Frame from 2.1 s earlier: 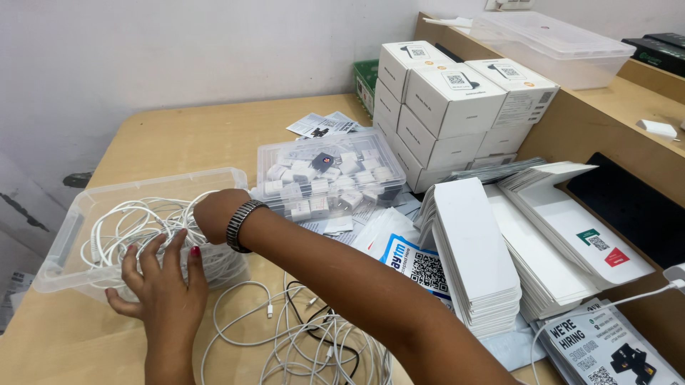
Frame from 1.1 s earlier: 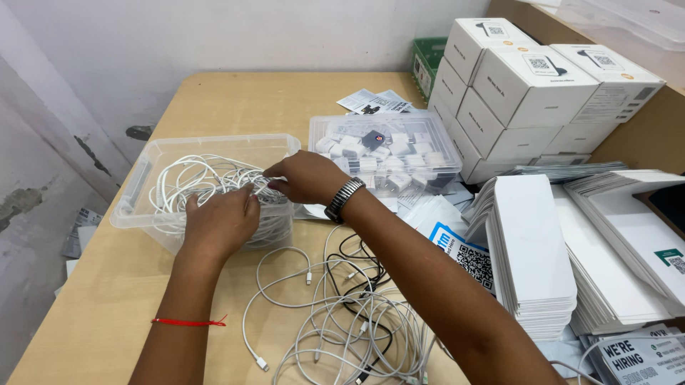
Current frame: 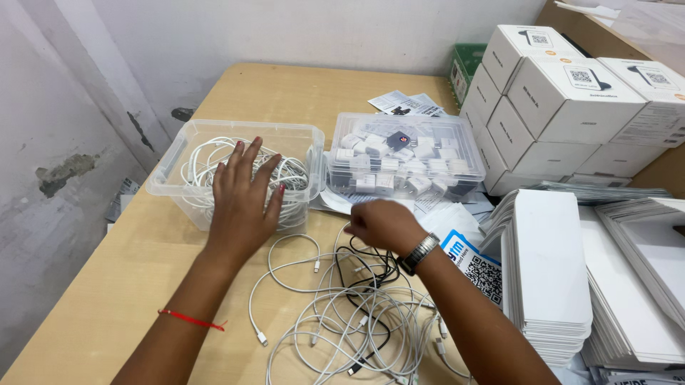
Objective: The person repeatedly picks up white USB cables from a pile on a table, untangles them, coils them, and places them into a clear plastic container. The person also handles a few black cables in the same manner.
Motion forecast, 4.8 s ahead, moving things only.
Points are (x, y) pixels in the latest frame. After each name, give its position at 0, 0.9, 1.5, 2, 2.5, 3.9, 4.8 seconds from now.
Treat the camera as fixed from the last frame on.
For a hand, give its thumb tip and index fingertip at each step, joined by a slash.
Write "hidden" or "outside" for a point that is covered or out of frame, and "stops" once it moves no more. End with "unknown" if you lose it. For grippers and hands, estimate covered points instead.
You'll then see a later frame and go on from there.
white USB cable: (342, 267) (387, 198) (330, 201) (360, 253) (391, 280) (377, 281) (188, 209)
left hand: (282, 190)/(277, 158) (281, 248)/(285, 263) (270, 216)/(295, 221) (373, 262)/(389, 248) (395, 299)/(392, 307) (369, 275)/(380, 257) (135, 213)/(177, 178)
right hand: (347, 229)/(359, 225) (495, 166)/(485, 164) (426, 231)/(416, 213) (391, 296)/(379, 277) (417, 292)/(410, 268) (400, 297)/(395, 293) (441, 249)/(438, 221)

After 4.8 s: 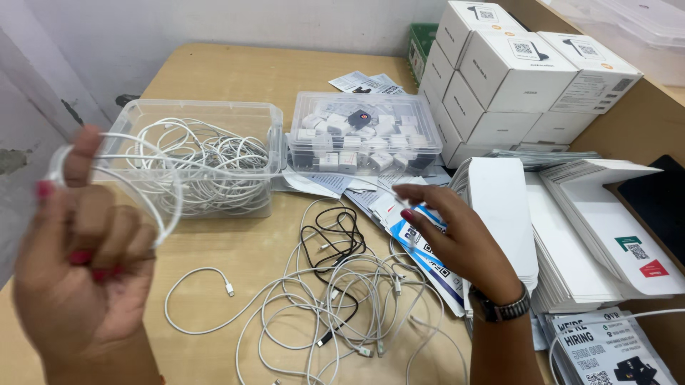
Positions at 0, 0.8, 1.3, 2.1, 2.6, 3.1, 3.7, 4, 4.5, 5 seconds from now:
white USB cable: (128, 182) (345, 257) (344, 230) (315, 238) (350, 253) (313, 221) (339, 221) (336, 223) (295, 205) (287, 217)
left hand: (62, 186)/(113, 148) (329, 253)/(339, 292) (309, 219)/(357, 225) (332, 258)/(325, 258) (317, 246)/(339, 270) (265, 208)/(311, 199) (322, 227)/(353, 241) (292, 215)/(331, 224) (238, 192)/(275, 190) (253, 251)/(289, 241)
right hand: (403, 216)/(399, 190) (370, 251)/(357, 257) (365, 226)/(342, 226) (354, 260)/(357, 248) (351, 236)/(335, 199) (340, 238)/(342, 229) (388, 222)/(380, 192) (352, 237)/(348, 195) (320, 256)/(314, 239) (317, 278)/(316, 268)

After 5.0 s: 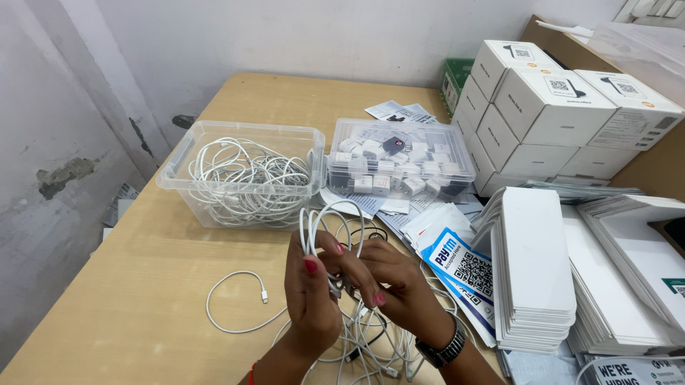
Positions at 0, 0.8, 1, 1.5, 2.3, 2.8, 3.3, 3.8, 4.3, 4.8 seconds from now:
white USB cable: (332, 230) (315, 221) (304, 219) (292, 214) (275, 204) (273, 113) (258, 167) (259, 153) (262, 147) (252, 154)
left hand: (307, 256)/(336, 250) (274, 206)/(300, 216) (263, 204)/(292, 215) (242, 195)/(273, 213) (233, 206)/(272, 210) (245, 200)/(231, 172) (240, 201)/(232, 176) (242, 203)/(231, 177) (238, 205)/(227, 176) (277, 160)/(277, 136)
right hand: (352, 289)/(352, 280) (324, 280)/(325, 230) (315, 273)/(318, 232) (292, 264)/(291, 252) (283, 248)/(277, 240) (268, 146)/(273, 141) (257, 170)/(270, 179) (260, 166)/(271, 154) (261, 169)/(266, 150) (275, 184)/(279, 175)

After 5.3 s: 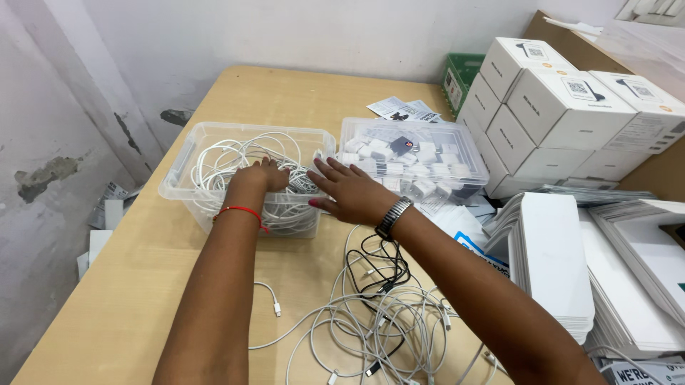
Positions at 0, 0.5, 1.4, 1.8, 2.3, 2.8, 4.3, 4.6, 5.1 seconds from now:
white USB cable: hidden hidden (409, 347) (428, 319) (579, 246) (467, 303) (390, 251) (370, 238) (396, 250)
left hand: (288, 170)/(273, 158) (278, 168)/(275, 164) (365, 324)/(366, 293) (403, 306)/(393, 301) (352, 283)/(352, 295) (403, 260)/(398, 250) (377, 244)/(400, 208) (346, 235)/(353, 191) (406, 282)/(413, 228)
right hand: (312, 203)/(311, 169) (309, 215)/(311, 166) (436, 301)/(430, 278) (456, 321)/(444, 322) outside outside/(471, 278) (398, 345)/(402, 276) (409, 350)/(407, 290) (421, 360)/(416, 346)

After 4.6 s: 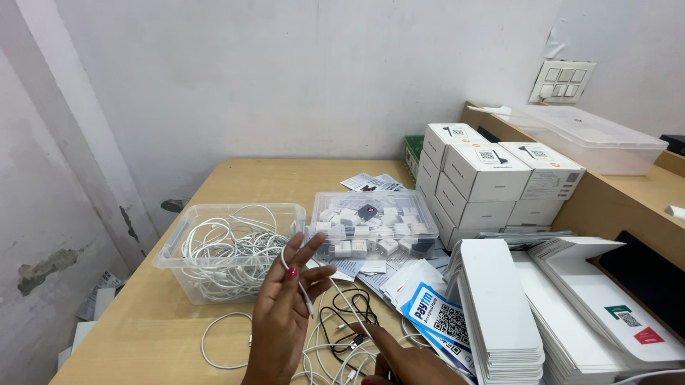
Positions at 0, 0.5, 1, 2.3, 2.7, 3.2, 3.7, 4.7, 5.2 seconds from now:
white USB cable: (319, 276) (343, 285) (380, 329) (319, 268) (358, 312) (388, 304) (337, 284) (348, 292) (377, 318)
left hand: (293, 271)/(300, 238) (352, 310)/(355, 266) (374, 341)/(390, 339) (299, 264)/(312, 241) (370, 328)/(379, 304) (364, 308)/(388, 327) (348, 286)/(341, 249) (356, 300)/(353, 324) (349, 301)/(359, 332)
right hand: (366, 377)/(363, 324) (370, 379)/(370, 370) (396, 344)/(396, 335) (373, 342)/(362, 317) (376, 352)/(382, 344) (414, 299)/(413, 297) (360, 381)/(360, 358) (410, 341)/(403, 327) (396, 317)/(382, 320)

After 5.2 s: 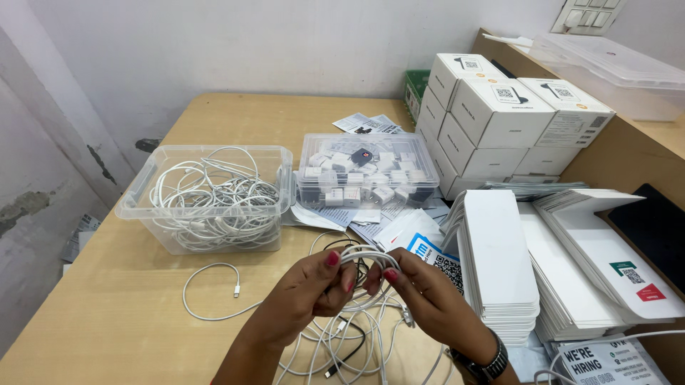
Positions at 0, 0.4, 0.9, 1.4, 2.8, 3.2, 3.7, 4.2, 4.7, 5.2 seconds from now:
white USB cable: (364, 274) (384, 262) (372, 284) (360, 278) (349, 269) (378, 243) (286, 167) (220, 161) (244, 175) (242, 181)
left hand: (332, 255)/(343, 290) (350, 253)/(379, 262) (361, 254)/(377, 278) (347, 244)/(349, 245) (332, 240)/(333, 236) (271, 179)/(268, 149) (235, 187)/(232, 189) (232, 193)/(232, 195) (229, 185)/(225, 164) (239, 197)/(237, 177)
right hand: (386, 273)/(369, 275) (418, 240)/(399, 263) (396, 256)/(386, 276) (394, 258)/(374, 244) (380, 271)/(375, 245) (414, 242)/(409, 223) (318, 161)/(310, 150) (236, 154)/(236, 153) (257, 168)/(259, 170) (250, 165)/(248, 164)

